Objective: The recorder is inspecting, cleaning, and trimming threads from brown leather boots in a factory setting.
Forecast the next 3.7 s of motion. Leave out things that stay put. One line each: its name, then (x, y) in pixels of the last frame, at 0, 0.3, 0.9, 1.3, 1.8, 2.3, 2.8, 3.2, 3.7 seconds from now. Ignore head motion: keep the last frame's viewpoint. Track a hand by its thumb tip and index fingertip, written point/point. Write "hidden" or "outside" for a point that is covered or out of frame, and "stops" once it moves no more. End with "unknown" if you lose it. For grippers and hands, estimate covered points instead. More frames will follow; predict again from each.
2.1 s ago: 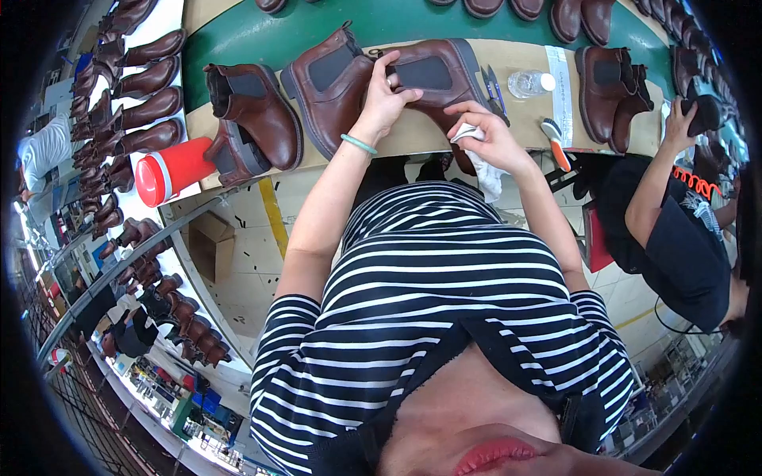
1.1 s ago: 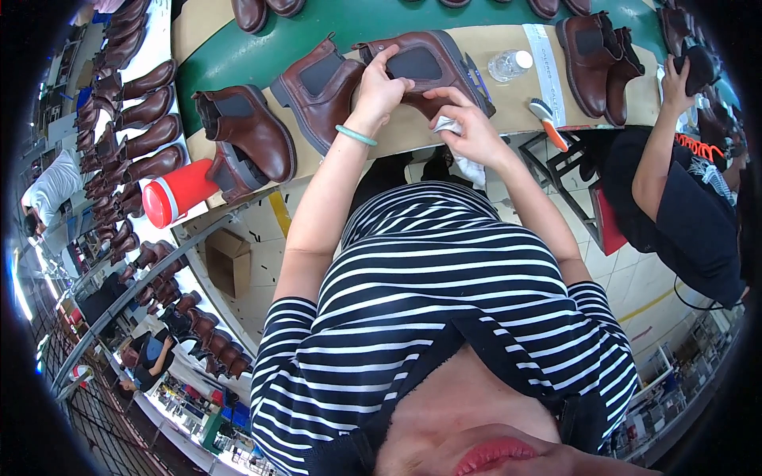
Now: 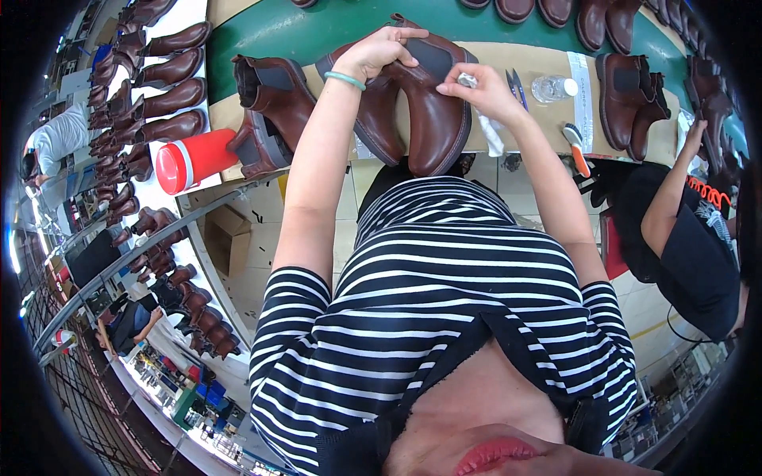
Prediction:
white cloth: (487, 125) (474, 108) (549, 162) (513, 147) (475, 116) (474, 131) (481, 141) (481, 144) (471, 127)
small brown cleaning pad: hidden hidden (515, 115) (509, 91) (449, 67) (433, 80) (443, 89) (446, 90) (437, 89)
right hand: (442, 89)/(449, 89) (428, 79)/(440, 74) (513, 126)/(523, 112) (523, 90)/(517, 88) (460, 64)/(456, 63) (438, 90)/(446, 74) (446, 96)/(450, 80) (451, 103)/(453, 86) (448, 102)/(450, 86)

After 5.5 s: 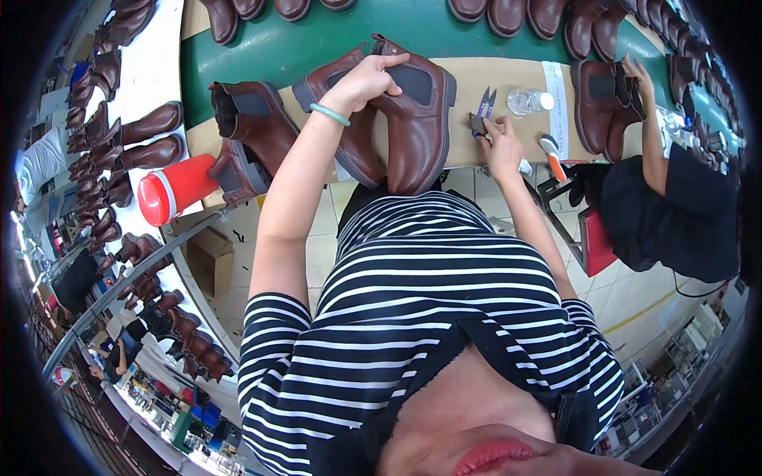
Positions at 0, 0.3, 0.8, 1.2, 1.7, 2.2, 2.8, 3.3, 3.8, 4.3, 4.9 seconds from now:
brown leather boot: (417, 113) (408, 102) (411, 101) (417, 77) outside outside stops
brown leather boot: (348, 125) (348, 125) (348, 108) (344, 83) outside outside stops
brown leather boot: hidden outside outside outside outside outside outside outside (381, 101) (408, 125) (408, 125)
brown leather boot: hidden outside outside outside outside outside outside (276, 13) (339, 121) (362, 133) (362, 133)
white cloth: (524, 167) (523, 164) (474, 115) (483, 61) (469, 1) (420, 98) (422, 153) (437, 160) (465, 163) (483, 155) (475, 147)
left hand: (396, 90)/(411, 58) (419, 85)/(425, 45) (372, 96)/(378, 66) (348, 74)/(343, 59) outside outside outside outside (357, 101)/(334, 91) (370, 131)/(352, 99) (388, 135)/(387, 115)
right hand: (484, 138)/(487, 121) (479, 135)/(482, 119) (413, 105)/(415, 90) (424, 43)/(425, 41) outside (418, 54)/(410, 52) (405, 132)/(404, 128) (421, 137)/(419, 136) (441, 142)/(436, 140) (475, 125)/(472, 123) (460, 118)/(460, 115)

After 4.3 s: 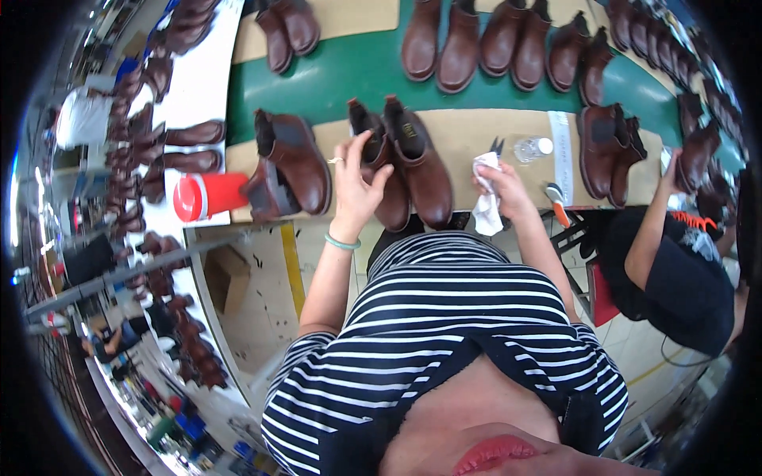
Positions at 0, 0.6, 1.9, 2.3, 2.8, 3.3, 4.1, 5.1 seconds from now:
brown leather boot: (420, 167) (420, 167) (440, 151) (442, 140) (442, 129) (435, 165) stops
white cloth: (486, 196) (478, 188) (480, 225) (479, 219) (483, 220) (453, 161) (459, 157) (451, 161)
left hand: (385, 167)/(372, 137) (400, 171)/(399, 153) (407, 131)/(410, 133) (408, 140)/(404, 139) (417, 144)/(421, 120) (423, 156)/(434, 132) stops
right hand: (479, 169)/(477, 167) (465, 161)/(467, 159) (473, 190)/(464, 190) (467, 209)/(464, 201) (472, 210)/(473, 202) (437, 150)/(440, 141) (439, 142)/(439, 138) (440, 141)/(440, 139)

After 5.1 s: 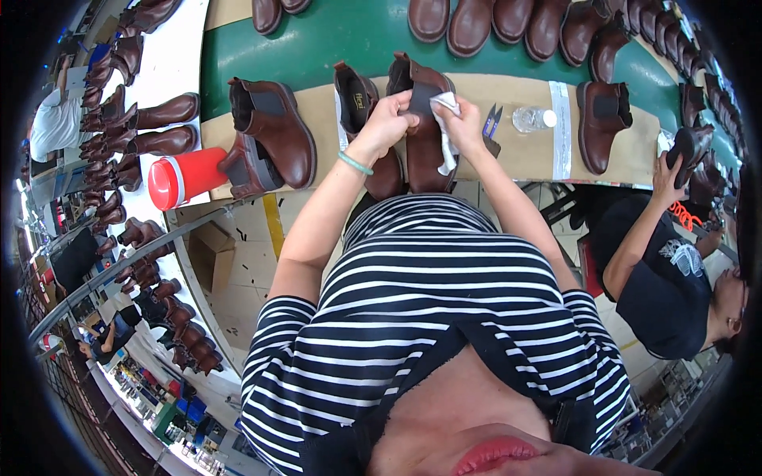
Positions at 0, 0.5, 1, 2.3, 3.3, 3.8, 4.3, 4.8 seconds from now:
white cloth: (445, 129) (442, 131) (433, 118) (471, 60) (493, 151) (486, 141) (497, 142) (418, 174)
purple thread snips: (492, 121) (492, 121) (492, 121) (492, 121) (489, 111) (487, 100) (511, 105) (379, 134)
left hand: (420, 119)/(430, 96) (420, 120)/(432, 99) (421, 121)/(432, 96) (378, 157)/(335, 141) (365, 109)/(371, 91) (363, 109)/(368, 97) (364, 114)/(368, 100) (336, 119)/(343, 100)
right hand: (434, 107)/(433, 106) (433, 109)/(434, 106) (428, 95)/(430, 91) (437, 29)/(435, 23) (484, 121)/(497, 115) (481, 106)/(490, 103) (510, 98)/(518, 90) (378, 143)/(377, 119)

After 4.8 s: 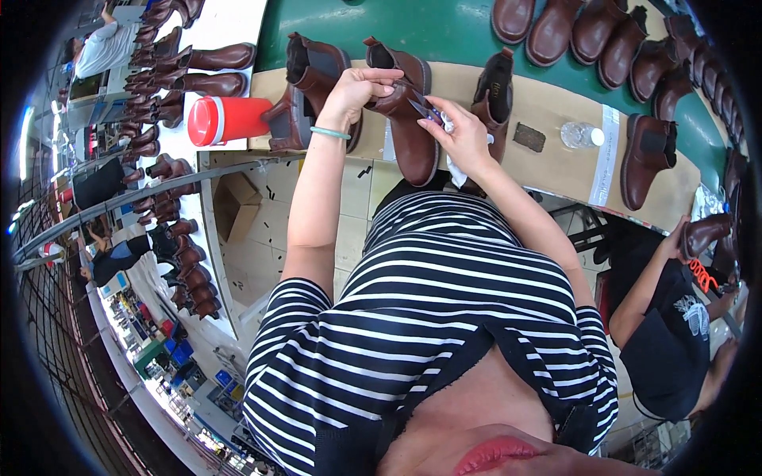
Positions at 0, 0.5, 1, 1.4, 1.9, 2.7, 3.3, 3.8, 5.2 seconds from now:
white cloth: (458, 161) (466, 101) (468, 96) (469, 99) (471, 99) (448, 144) (541, 181) (529, 184) (450, 152)
purple thread snips: (429, 113) (389, 88) (386, 87) (389, 86) (394, 87) (441, 82) (557, 133) (546, 143) (443, 99)
left hand: (390, 92)/(400, 75) (367, 91)/(376, 73) (369, 90)/(378, 73) (372, 90)/(381, 74) (375, 90)/(384, 73) (382, 91)/(390, 76) (421, 91)/(417, 78) (360, 113)/(363, 113) (424, 79)/(421, 61)
right hand: (426, 121)/(430, 99) (397, 98)/(394, 81) (399, 96)/(394, 81) (402, 96)/(398, 82) (404, 97)/(401, 82) (435, 83)/(437, 67) (552, 132)/(561, 126) (543, 138)/(553, 132) (442, 109)/(449, 97)

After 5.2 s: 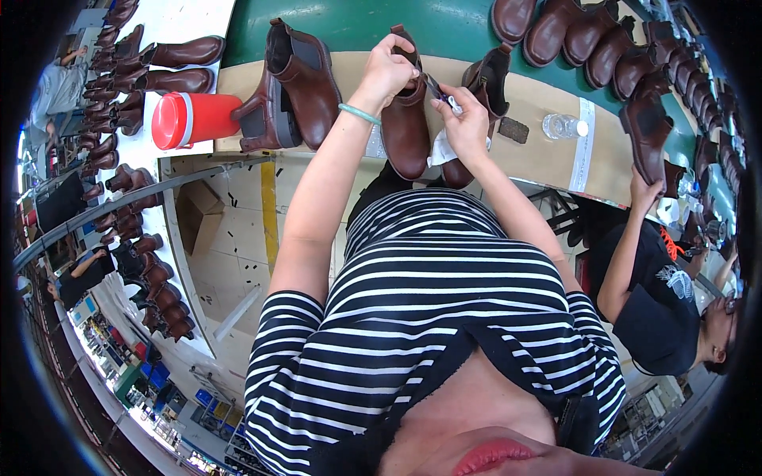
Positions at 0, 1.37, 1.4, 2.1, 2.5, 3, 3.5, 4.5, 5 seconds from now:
brown leather boot: (404, 113) (404, 112) (404, 112) (405, 112) (405, 112) (403, 106) (407, 108) (419, 99) (434, 97)
white cloth: (443, 145) (447, 145) (447, 145) (448, 146) (445, 149) (510, 165) (531, 173) (549, 177) (543, 181)
purple thread snips: (437, 92) (435, 91) (435, 91) (435, 91) (441, 92) (532, 100) (531, 130) (537, 144) (536, 146)
left hand: (415, 71)/(412, 52) (417, 73)/(412, 52) (417, 73)/(411, 52) (417, 74)/(412, 53) (417, 73)/(411, 52) (345, 65)/(334, 57) (387, 129)/(374, 114) (422, 139)/(387, 125) (428, 138)/(401, 126)
right hand: (435, 102)/(441, 89) (435, 102)/(440, 91) (435, 102)/(440, 91) (436, 103)/(440, 92) (439, 102)/(447, 90) (523, 100)/(527, 86) (526, 135)/(542, 132) (537, 142)/(541, 140) (533, 142)/(542, 132)

